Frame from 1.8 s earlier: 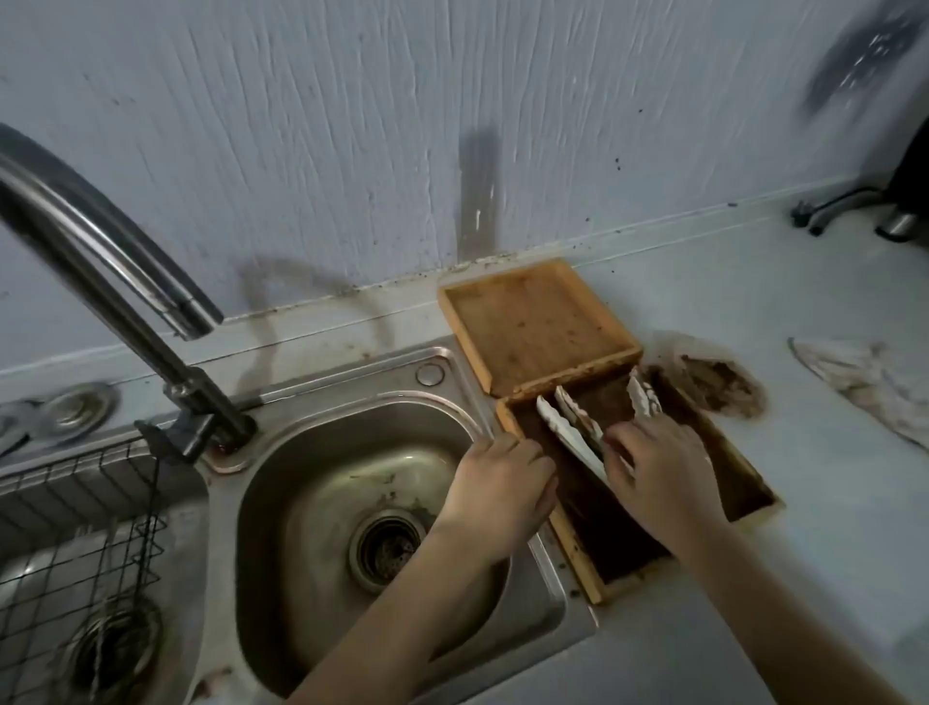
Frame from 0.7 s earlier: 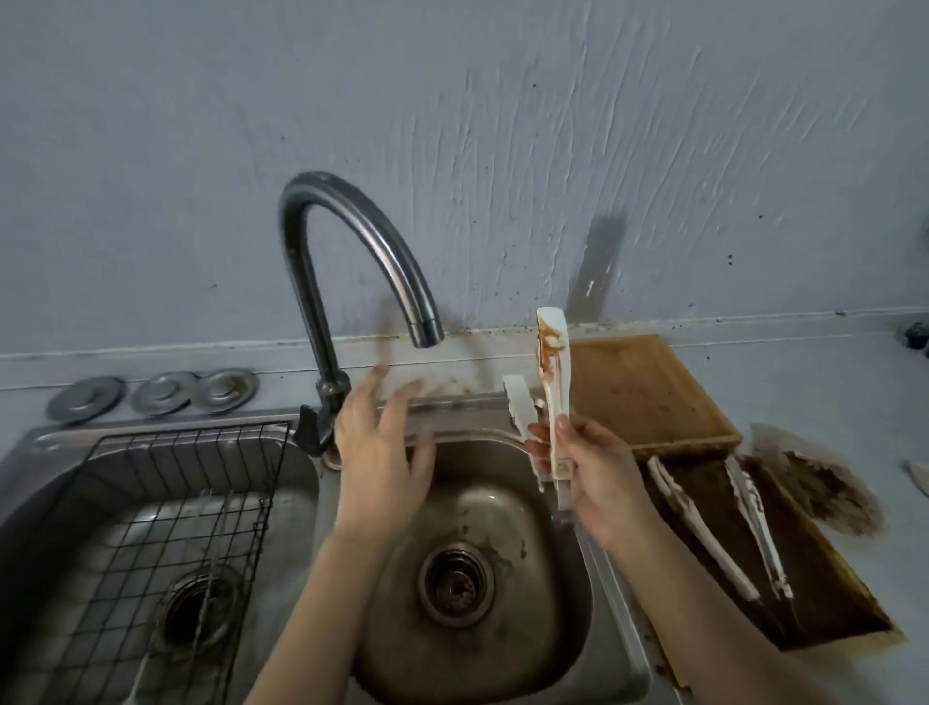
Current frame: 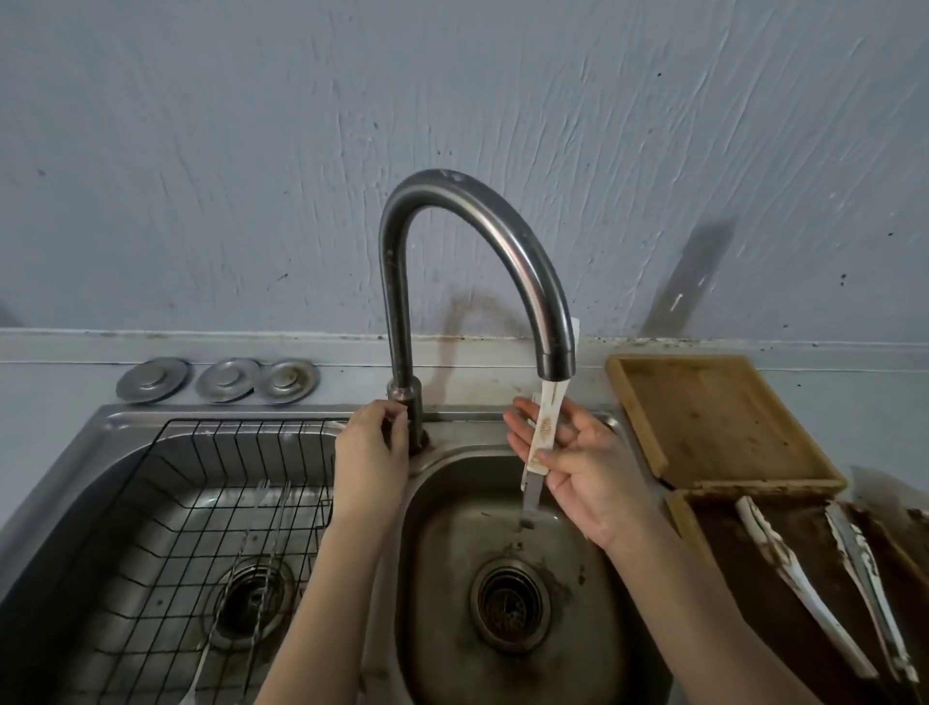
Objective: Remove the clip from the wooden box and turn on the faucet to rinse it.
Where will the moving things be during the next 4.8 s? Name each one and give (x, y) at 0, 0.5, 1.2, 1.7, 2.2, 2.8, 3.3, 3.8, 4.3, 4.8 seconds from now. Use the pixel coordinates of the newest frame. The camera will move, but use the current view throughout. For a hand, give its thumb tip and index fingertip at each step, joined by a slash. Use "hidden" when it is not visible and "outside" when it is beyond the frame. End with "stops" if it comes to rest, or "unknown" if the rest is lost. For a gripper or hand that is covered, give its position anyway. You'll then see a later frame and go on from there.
white plastic tongs (clip): (547, 422) (534, 432) (535, 437) (532, 436) (528, 438) (530, 439) (532, 440) (518, 435) (540, 451) (526, 445)
metal faucet handle: (389, 423) (389, 429) (387, 433) (384, 434) (386, 433) (385, 433) (386, 433) (387, 442) stops
left hand: (400, 413)/(402, 410) (394, 420)/(398, 428) (388, 427)/(392, 438) (386, 430)/(391, 438) (383, 435)/(388, 442) (381, 437)/(389, 441) (378, 439)/(385, 445) (413, 459)/(393, 421) (489, 501)/(500, 526) (454, 488)/(468, 508)
right hand: (530, 455)/(533, 390) (514, 469)/(521, 394) (516, 477)/(522, 400) (509, 484)/(514, 407) (504, 487)/(512, 411) (506, 487)/(512, 412) (508, 492)/(513, 416) (487, 468)/(499, 400) (504, 474)/(512, 434) (488, 466)/(491, 433)

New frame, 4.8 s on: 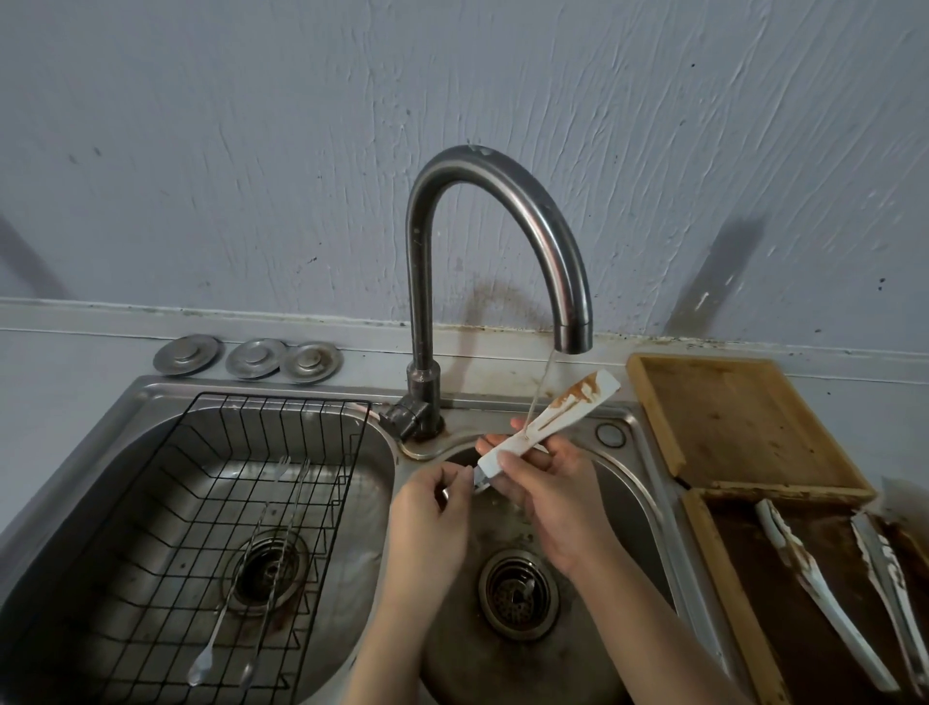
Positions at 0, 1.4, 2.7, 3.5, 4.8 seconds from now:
white plastic tongs (clip): (540, 429) (534, 433) (539, 494) (570, 509) (607, 510)
left hand: (467, 467)/(479, 486) (481, 472)/(488, 495) (517, 479)/(563, 518) (492, 475)/(511, 512) (528, 472)/(540, 495)
right hand: (501, 448)/(506, 416) (483, 455)/(485, 449) (567, 504)/(585, 553) (566, 539)/(578, 533) (656, 509)/(659, 530)

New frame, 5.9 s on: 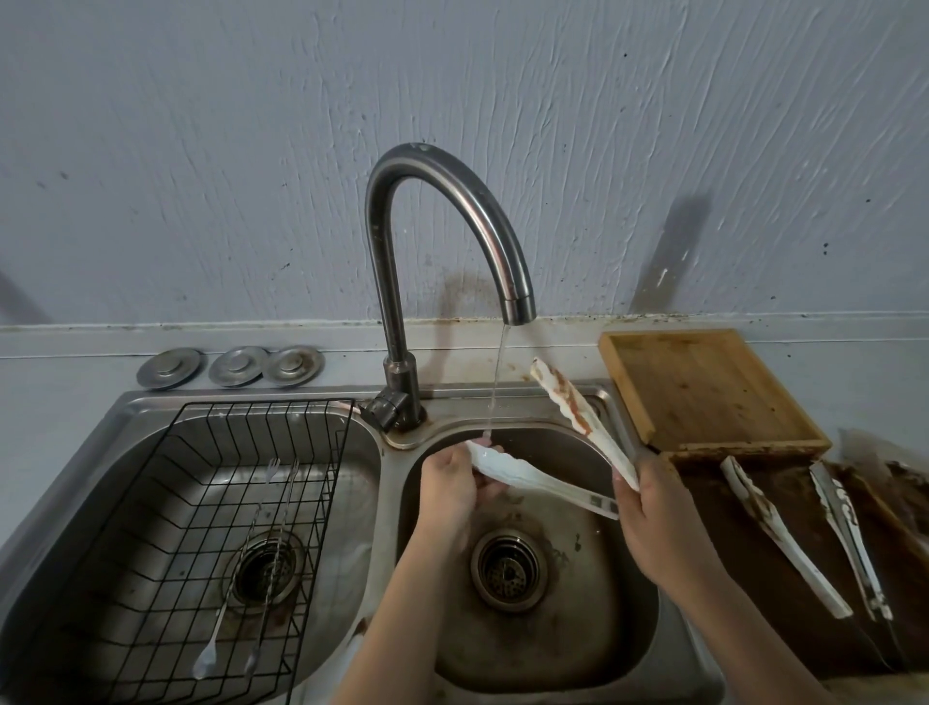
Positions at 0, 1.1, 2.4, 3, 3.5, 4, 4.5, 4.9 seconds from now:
white plastic tongs (clip): (573, 465) (507, 467) (523, 481) (529, 483) (531, 471) (508, 450) (530, 378) (473, 424)
left hand: (465, 446)/(492, 445) (375, 400)/(373, 408) (487, 461)/(481, 442) (501, 480)/(503, 459) (500, 411)/(508, 405) (512, 472)/(505, 454) (488, 417)/(486, 399) (485, 435)/(506, 442)
right hand: (607, 474)/(609, 479) (516, 485)/(524, 524) (520, 489)/(528, 531) (524, 486)/(522, 508) (546, 483)/(533, 521) (521, 458)/(502, 492) (545, 398)/(532, 406) (489, 426)/(496, 469)

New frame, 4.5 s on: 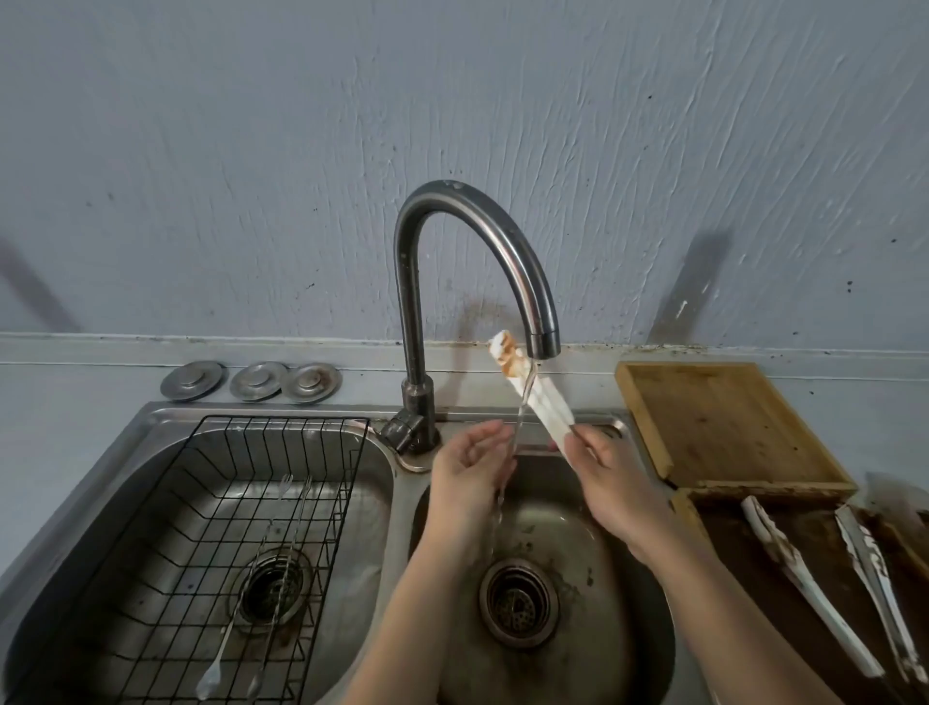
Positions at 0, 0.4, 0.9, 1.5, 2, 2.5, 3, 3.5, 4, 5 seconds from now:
white plastic tongs (clip): (549, 407) (490, 451) (496, 446) (478, 479) (473, 467) (509, 487) (526, 506) (537, 493) (534, 503) (582, 481)
left hand: (505, 445)/(504, 426) (501, 462)/(522, 470) (508, 464)/(533, 468) (499, 479)/(529, 477) (495, 466)/(519, 469) (498, 471)/(543, 501) (509, 471)/(566, 513) (480, 485)/(553, 506) (519, 487)/(485, 463) (479, 459)/(489, 439)
right hand: (563, 428)/(549, 436) (506, 454)/(511, 498) (511, 459)/(523, 496) (505, 467)/(513, 493) (496, 456)/(513, 487) (527, 464)/(562, 508) (546, 496)/(581, 539) (566, 494)/(588, 526) (567, 501)/(597, 545) (616, 493)/(625, 491)

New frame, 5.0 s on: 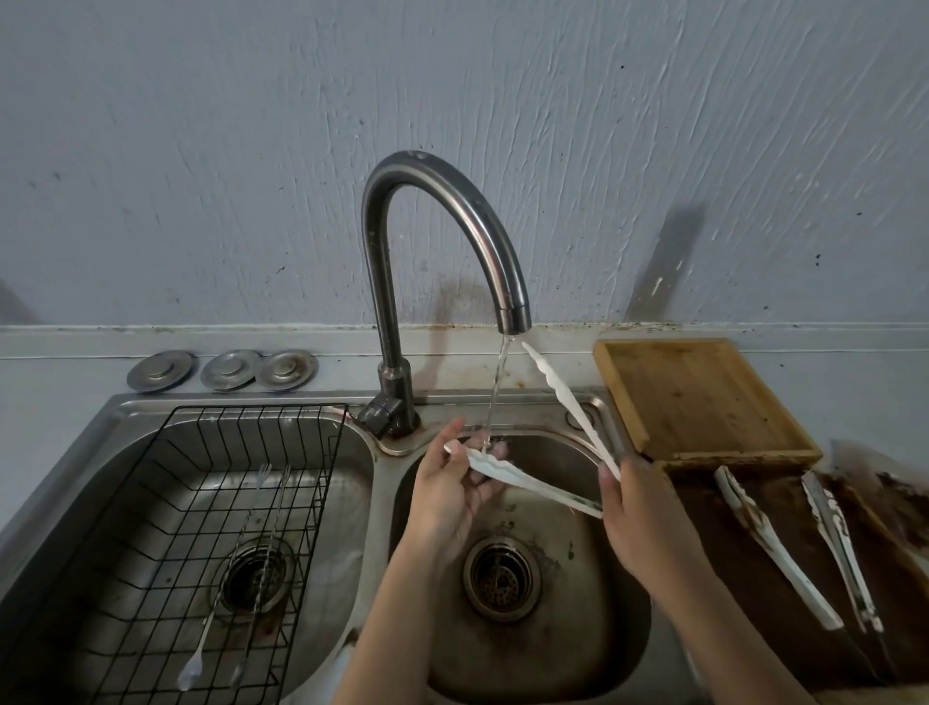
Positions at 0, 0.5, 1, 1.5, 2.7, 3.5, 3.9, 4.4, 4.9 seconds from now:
white plastic tongs (clip): (559, 458) (562, 458) (534, 439) (560, 459) (503, 488) (517, 488) (502, 453) (478, 456) (470, 458)
left hand: (457, 440)/(467, 420) (475, 456)/(481, 437) (496, 436)/(503, 412) (501, 441)/(491, 426) (469, 442)/(470, 438) (476, 408)/(484, 398) (443, 452)/(465, 455) (471, 476)/(493, 468) (427, 471)/(440, 457)
right hand: (592, 468)/(601, 466) (601, 470)/(599, 485) (562, 462)/(551, 468) (588, 475)/(588, 504) (542, 499)/(547, 547) (549, 498)/(541, 554) (554, 404)/(548, 415) (474, 364)/(461, 369) (481, 434)/(511, 413)

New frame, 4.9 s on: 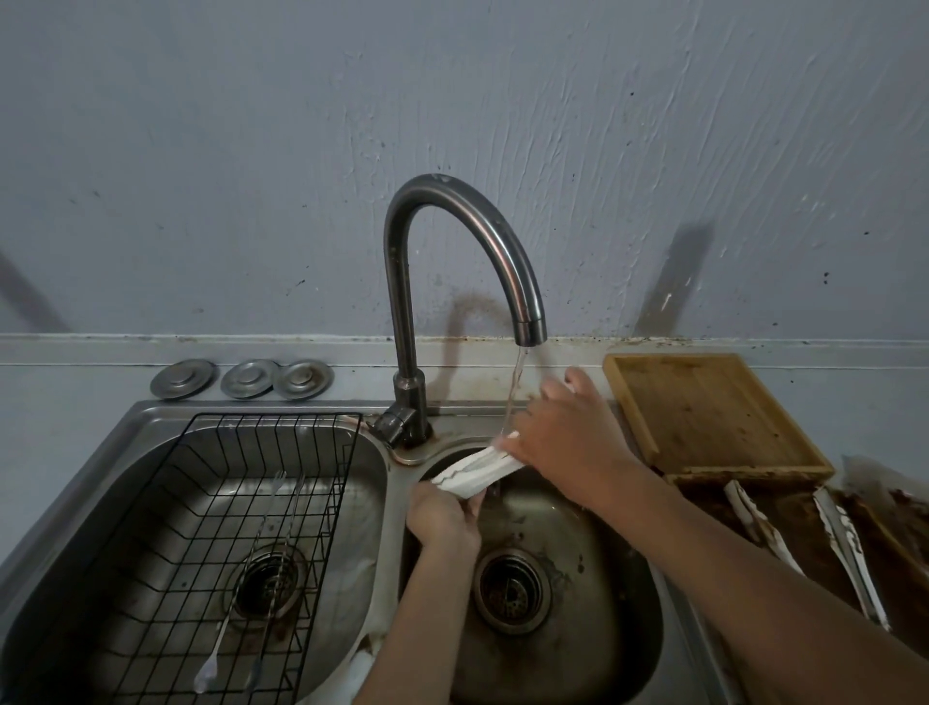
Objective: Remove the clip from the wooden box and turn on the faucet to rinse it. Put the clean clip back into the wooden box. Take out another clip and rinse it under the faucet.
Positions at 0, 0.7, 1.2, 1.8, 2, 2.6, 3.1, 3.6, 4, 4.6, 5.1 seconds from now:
white plastic tongs (clip): (483, 467) (500, 496) (502, 476) (502, 525) (493, 514) (629, 398) (692, 404) stops
white plastic tongs (clip): (813, 552) (813, 552) (813, 552) (813, 552) (813, 552) (813, 552) (813, 552) (813, 552) (804, 548) (795, 505) (584, 439)
left hand: (440, 479)/(453, 465) (483, 415)/(500, 443) (397, 432)/(372, 425) (387, 420)/(374, 412) (391, 421)/(375, 413) (567, 448)/(576, 445) (644, 459)/(661, 430) (644, 461)/(664, 427) (675, 539)/(709, 516) (661, 505)/(674, 487) (452, 402)/(449, 364)
right hand: (495, 442)/(524, 423) (494, 456)/(479, 522) (513, 462)/(494, 510) (527, 518)/(533, 527) (514, 536)/(520, 537) (631, 421)/(649, 426) (692, 423)/(726, 405) (742, 415)/(755, 393) (816, 563)/(816, 566) (810, 545)/(813, 550) (622, 454)/(610, 458)

